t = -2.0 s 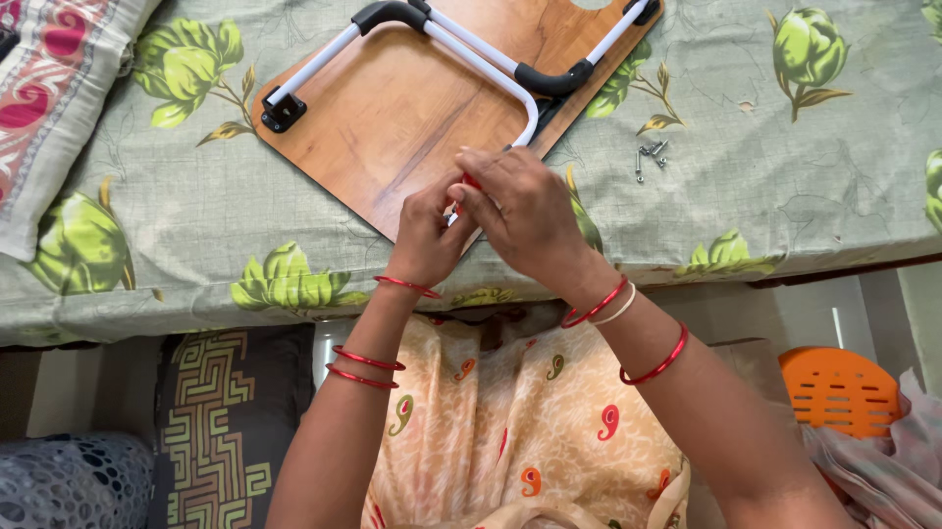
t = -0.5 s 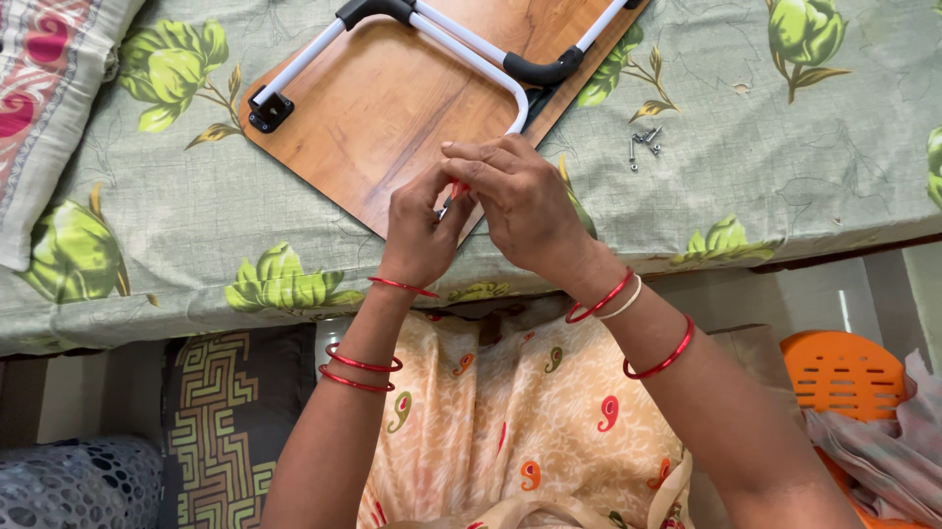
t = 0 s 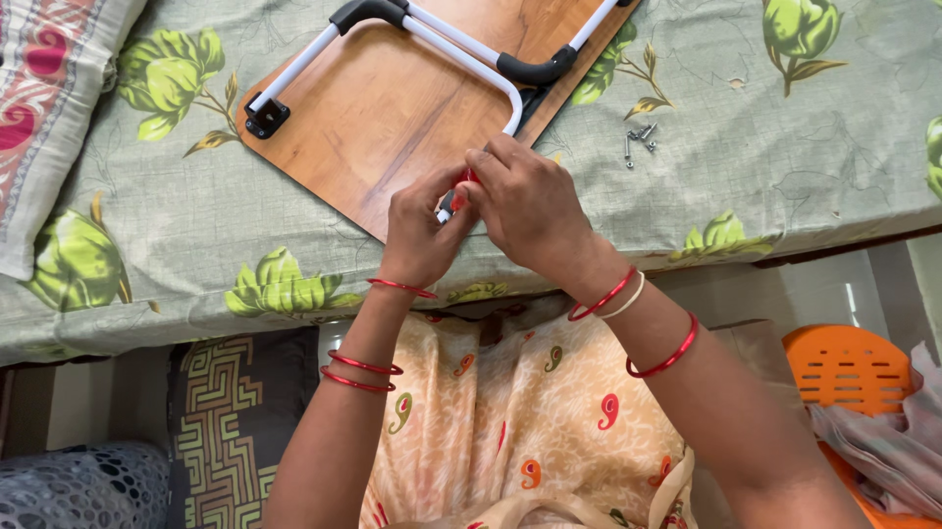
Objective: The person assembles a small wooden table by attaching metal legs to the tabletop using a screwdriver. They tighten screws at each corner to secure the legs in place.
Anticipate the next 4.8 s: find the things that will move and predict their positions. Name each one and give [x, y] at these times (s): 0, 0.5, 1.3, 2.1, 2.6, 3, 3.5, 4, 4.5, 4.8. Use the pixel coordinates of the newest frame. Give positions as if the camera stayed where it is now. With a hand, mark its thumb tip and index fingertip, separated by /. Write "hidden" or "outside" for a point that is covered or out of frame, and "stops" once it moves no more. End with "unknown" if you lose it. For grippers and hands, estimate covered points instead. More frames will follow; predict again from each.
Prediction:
red-handled screwdriver: [467, 179] [474, 187] [488, 195] [492, 192] [487, 192] [487, 185] [480, 193] [484, 196] [461, 202] [477, 196]
left hand: [476, 197]/[474, 165] [476, 207]/[474, 179] [487, 214]/[490, 191] [494, 206]/[495, 182] [493, 212]/[492, 176] [480, 208]/[480, 180] [481, 211]/[481, 181] [484, 217]/[483, 195] [476, 212]/[481, 184] [480, 215]/[480, 199]
right hand: [463, 184]/[467, 160] [464, 197]/[468, 166] [470, 188]/[482, 187] [496, 190]/[495, 185] [480, 195]/[488, 171] [465, 194]/[485, 165] [487, 191]/[482, 168] [463, 191]/[498, 192] [470, 201]/[450, 167] [449, 191]/[489, 186]

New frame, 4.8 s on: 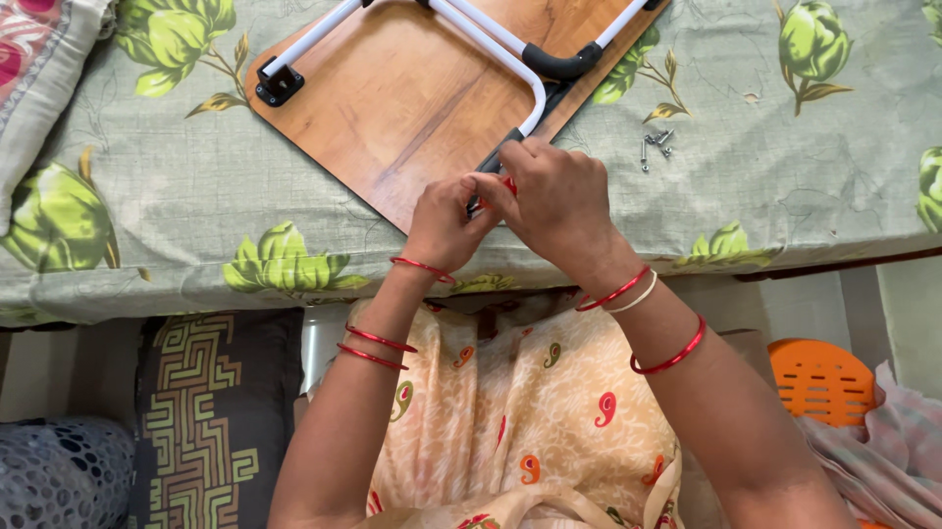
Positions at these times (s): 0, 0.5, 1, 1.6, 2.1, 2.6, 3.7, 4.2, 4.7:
left hand: [497, 206]/[498, 190] [501, 198]/[501, 175] [505, 206]/[502, 190] [504, 210]/[506, 197] [496, 196]/[500, 174] [493, 204]/[495, 175] [499, 204]/[499, 176] [502, 204]/[505, 176] [510, 201]/[512, 172]
right hand: [475, 179]/[515, 178] [500, 184]/[494, 142] [494, 180]/[526, 176] [477, 187]/[510, 126] [496, 183]/[488, 116] [464, 190]/[501, 161] [489, 185]/[518, 173] [491, 184]/[520, 174] [522, 165]/[545, 158]

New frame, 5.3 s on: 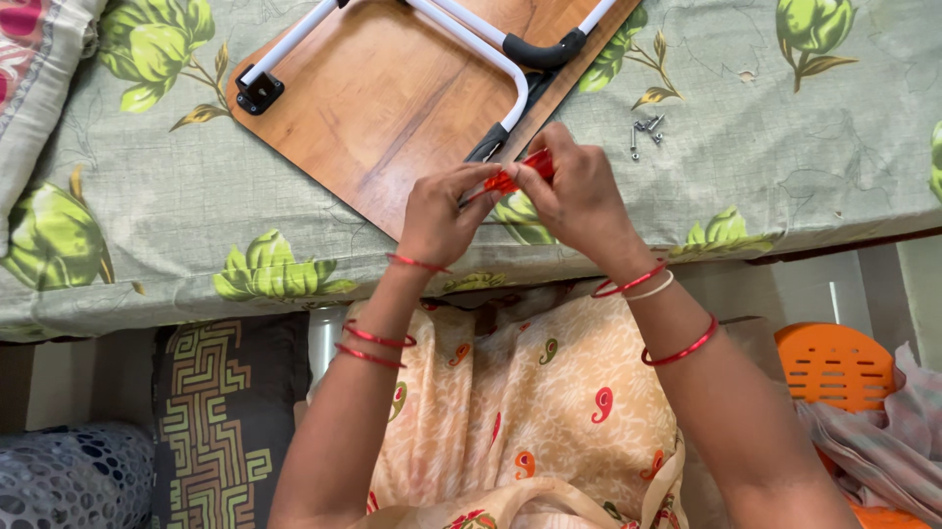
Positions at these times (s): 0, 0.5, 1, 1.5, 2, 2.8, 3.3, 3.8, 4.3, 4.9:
red-handled screwdriver: [506, 179] [513, 193] [513, 192] [512, 189] [517, 191] stops
left hand: [497, 193]/[499, 167] [497, 186]/[527, 210] [503, 190]/[535, 192] [504, 188]/[529, 195] [507, 192]/[539, 190] [503, 191]/[534, 194] [507, 197]/[532, 197] [503, 182]/[522, 193] [498, 186]/[530, 193] [506, 195]/[539, 189]
right hand: [511, 163]/[539, 161] [531, 177]/[542, 168] [522, 185]/[545, 172] [541, 192]/[526, 177] [537, 184]/[543, 167] [548, 193]/[547, 181] [538, 190]/[559, 186] [535, 199]/[535, 184] [546, 190]/[542, 173] [528, 183]/[556, 179]

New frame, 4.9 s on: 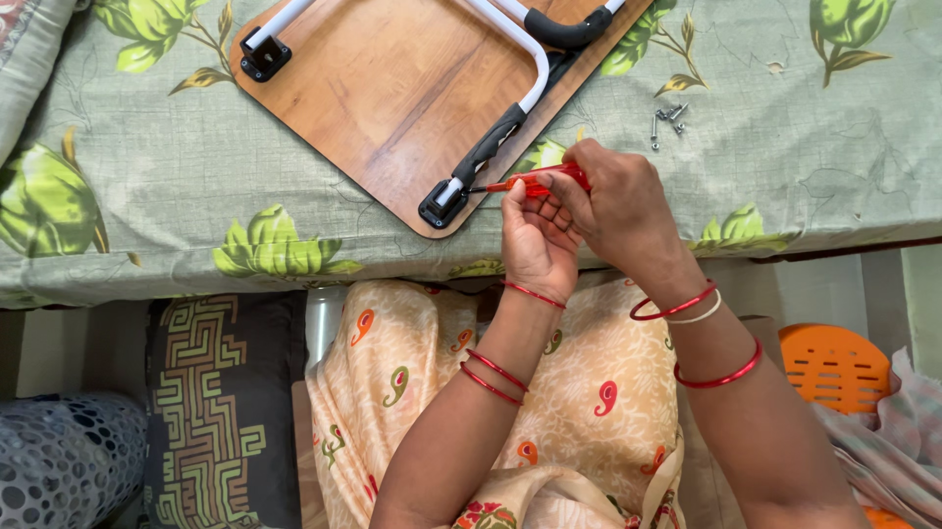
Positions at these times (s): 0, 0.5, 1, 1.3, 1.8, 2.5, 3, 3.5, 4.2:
red-handled screwdriver: [530, 182] [546, 181] [391, 172] [399, 182] [404, 186] [409, 186] [410, 185] [411, 187] [469, 177]
left hand: [515, 183]/[550, 177] [529, 176]/[553, 186] [398, 180]/[410, 184] [401, 193]/[416, 193] [405, 194]/[421, 199] [411, 195]/[425, 197] [413, 194]/[427, 195] [415, 196]/[428, 196] [471, 196]/[491, 189]
right hand: [542, 175]/[572, 171] [591, 171]/[591, 179] [509, 201]/[493, 202] [484, 197]/[469, 198] [479, 199]/[470, 205] [468, 204]/[471, 203] [467, 203]/[466, 203] [470, 202]/[470, 187] [499, 214]/[497, 197]

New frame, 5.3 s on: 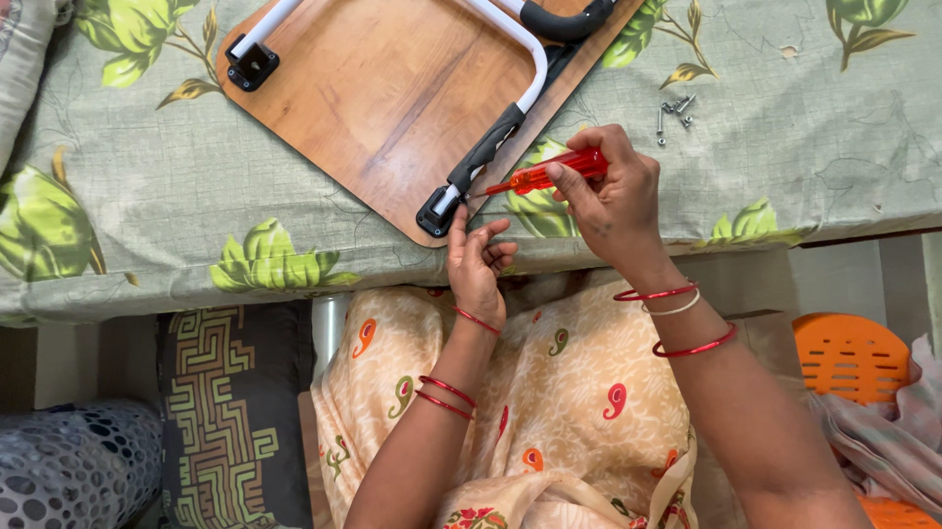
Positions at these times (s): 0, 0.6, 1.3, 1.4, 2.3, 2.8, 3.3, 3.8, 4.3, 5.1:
red-handled screwdriver: [533, 176] [517, 169] [512, 160] [507, 161] [476, 151] [491, 157] [496, 162] stops
right hand: [550, 160]/[570, 148] [532, 140]/[552, 132] [525, 127]/[550, 121] [524, 132]/[540, 116] [474, 121]/[504, 119] [491, 130]/[522, 130] [494, 133]/[515, 123] [492, 125]/[516, 120] [497, 147]/[514, 97] [500, 138]/[528, 110]

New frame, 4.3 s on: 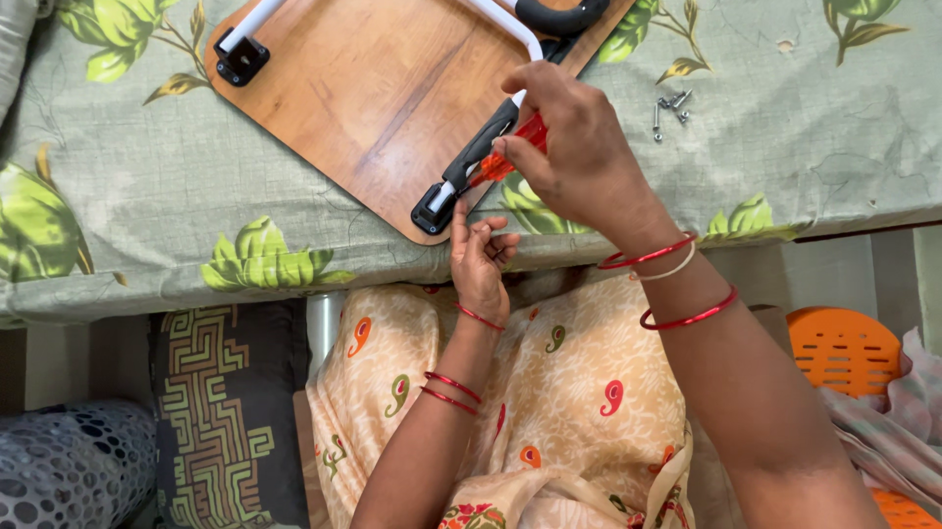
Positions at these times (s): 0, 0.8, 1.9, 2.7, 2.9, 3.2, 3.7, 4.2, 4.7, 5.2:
red-handled screwdriver: [497, 163] [499, 158] [508, 161] [509, 158] [519, 159] [531, 156] [585, 175] [590, 185] [628, 176] [715, 198]
left hand: [483, 228]/[461, 203] [481, 227]/[458, 200] [484, 229]/[459, 203] [486, 224]/[463, 198] [492, 226]/[490, 202] [484, 230]/[488, 218] [470, 207]/[474, 196] [458, 188]/[472, 168] [526, 181]/[521, 177] [630, 134]/[622, 137]
right hand: [496, 140]/[512, 89] [498, 131]/[526, 102] [505, 125]/[543, 111] [510, 121]/[536, 108] [529, 123]/[549, 114] [546, 121]/[569, 123] [619, 143]/[629, 157] [623, 154]/[633, 166] [687, 169]/[684, 177] [776, 220]/[767, 226]

